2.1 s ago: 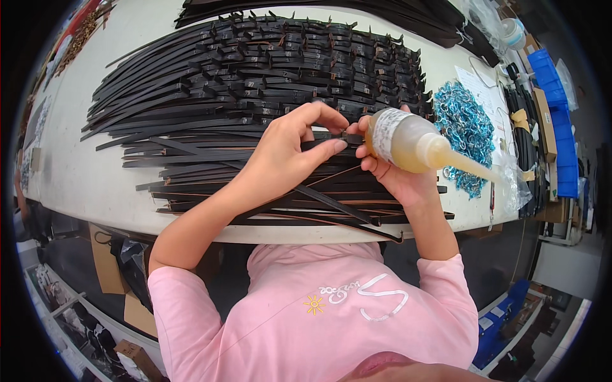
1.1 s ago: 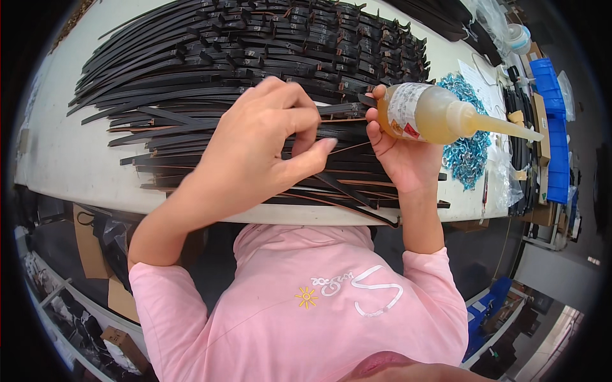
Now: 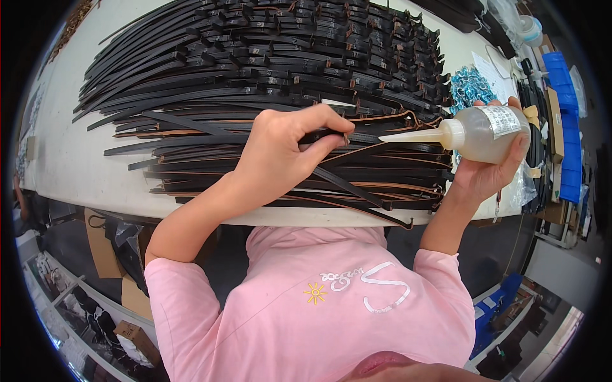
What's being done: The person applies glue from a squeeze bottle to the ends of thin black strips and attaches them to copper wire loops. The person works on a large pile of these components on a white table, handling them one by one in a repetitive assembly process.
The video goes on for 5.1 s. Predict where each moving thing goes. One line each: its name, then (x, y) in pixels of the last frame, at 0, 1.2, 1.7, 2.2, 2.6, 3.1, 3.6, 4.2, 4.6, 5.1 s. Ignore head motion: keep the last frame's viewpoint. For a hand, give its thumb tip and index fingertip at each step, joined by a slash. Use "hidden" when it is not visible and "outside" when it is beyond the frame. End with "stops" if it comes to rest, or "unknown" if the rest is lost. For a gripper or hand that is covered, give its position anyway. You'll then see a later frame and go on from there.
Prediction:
glue squeeze bottle: (480, 134) (459, 138) (457, 138) (455, 139) (498, 136) (454, 153) (455, 177) (435, 179) stops
thin black leather strap: (225, 140) (239, 138) (240, 139) (240, 141) (236, 136) (222, 138) stops
left hand: (332, 140)/(346, 128) (331, 152)/(346, 137) (331, 152)/(345, 137) (331, 153)/(346, 137) (328, 148)/(344, 131) (311, 150)/(326, 128) (320, 142)/(327, 124) stops
right hand: (527, 136)/(509, 101) (498, 132)/(490, 105) (494, 130)/(487, 104) (492, 130)/(487, 103) (515, 121)/(486, 89) (503, 159)/(495, 107) (491, 217)/(514, 164) (464, 221)/(504, 174) (466, 220)/(503, 172) (470, 216)/(502, 168)

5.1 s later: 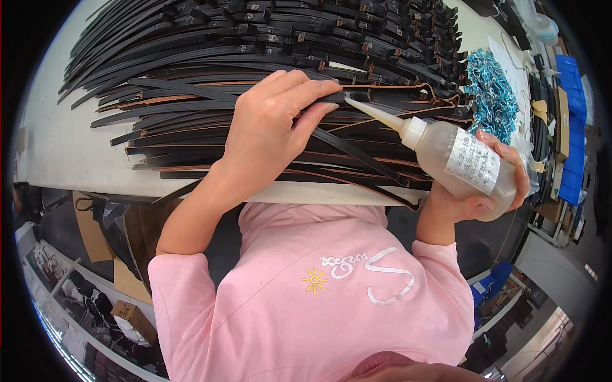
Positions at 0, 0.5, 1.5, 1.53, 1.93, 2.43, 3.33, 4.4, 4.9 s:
glue squeeze bottle: (458, 162) (462, 159) (504, 120) (504, 121) (499, 116) (506, 114) (581, 120) hidden hidden
thin black leather strap: (215, 106) (215, 105) (95, 28) (79, 30) outside hidden hidden hidden hidden
left hand: (324, 105)/(337, 85) (325, 108)/(338, 86) (85, 17)/(97, 6) unknown
right hand: (490, 209)/(524, 161) (497, 201)/(521, 147) (524, 119)/(508, 88) (524, 120)/(509, 90) (522, 116)/(507, 88) (531, 117)/(512, 87) (591, 129)/(581, 104) unknown

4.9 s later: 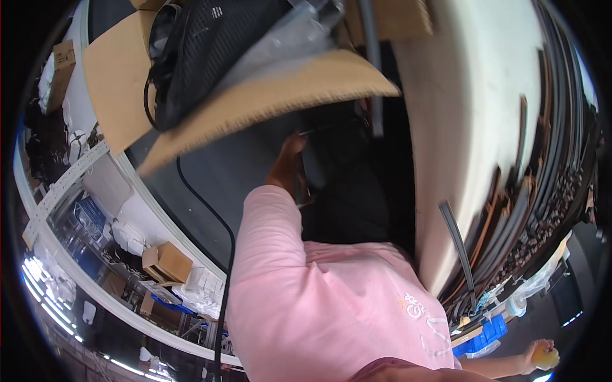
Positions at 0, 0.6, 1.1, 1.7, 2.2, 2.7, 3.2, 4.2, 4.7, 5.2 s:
glue squeeze bottle: (545, 357) outside (509, 366) (517, 317) (477, 344) (451, 335) (466, 330) (482, 323) (480, 331) (476, 327)
thin black leather strap: hidden hidden hidden hidden (534, 308) (430, 137) (433, 135) hidden hidden hidden
thin black leather strap: (370, 43) (370, 43) (370, 43) (370, 43) hidden hidden hidden outside (587, 237) (488, 256)
left hand: (308, 136)/(298, 132) (318, 113)/(312, 107) (330, 121)/(329, 116) (358, 214)/(362, 210) unknown

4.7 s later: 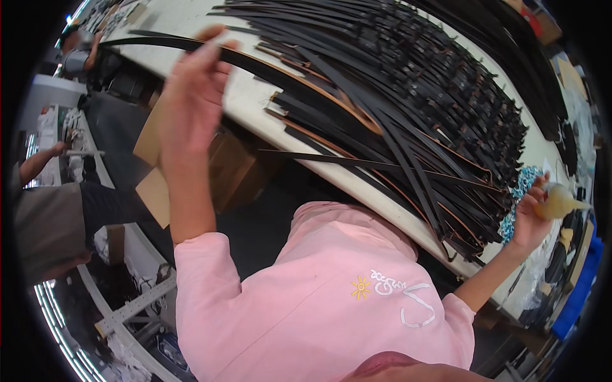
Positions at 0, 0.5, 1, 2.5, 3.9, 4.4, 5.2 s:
glue squeeze bottle: (557, 202) (539, 202) (548, 206) (499, 163) (522, 193) (546, 189) (532, 186)
thin black leather strap: (239, 59) (358, 129) (358, 129) hidden hidden hidden hidden
thin black leather strap: hidden hidden hidden (415, 108) (372, 113) (362, 110) (354, 112)
left hand: (208, 54)/(222, 40) (409, 163)/(409, 181) (468, 344)/(496, 335) (430, 125)/(439, 116) (433, 157)/(441, 150) (436, 160)/(443, 153) (434, 159)/(437, 152)
right hand: (552, 200)/(546, 172) (545, 201)/(533, 172) (551, 206)/(540, 175) (515, 148)/(480, 138) (549, 197)/(546, 179) (553, 199)/(580, 188) (549, 192)/(565, 174)

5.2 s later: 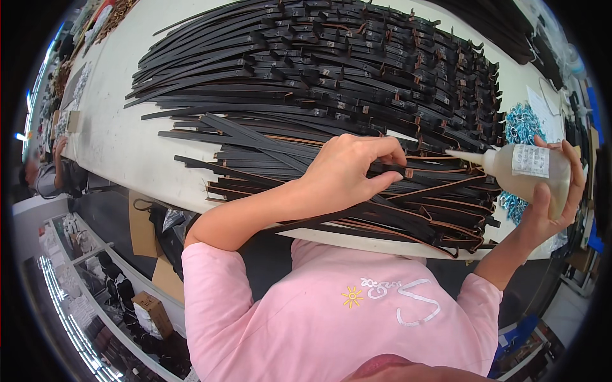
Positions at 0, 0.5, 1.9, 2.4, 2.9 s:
glue squeeze bottle: (524, 172) (524, 169) (519, 166) (520, 173) (501, 157)
thin black leather strap: (287, 164) (296, 158) (299, 157) (299, 153) (298, 159)
right hand: (547, 182)/(565, 142) (557, 179)/(560, 136) (543, 176)/(551, 138) (537, 178)/(556, 146) (528, 149)/(519, 127)

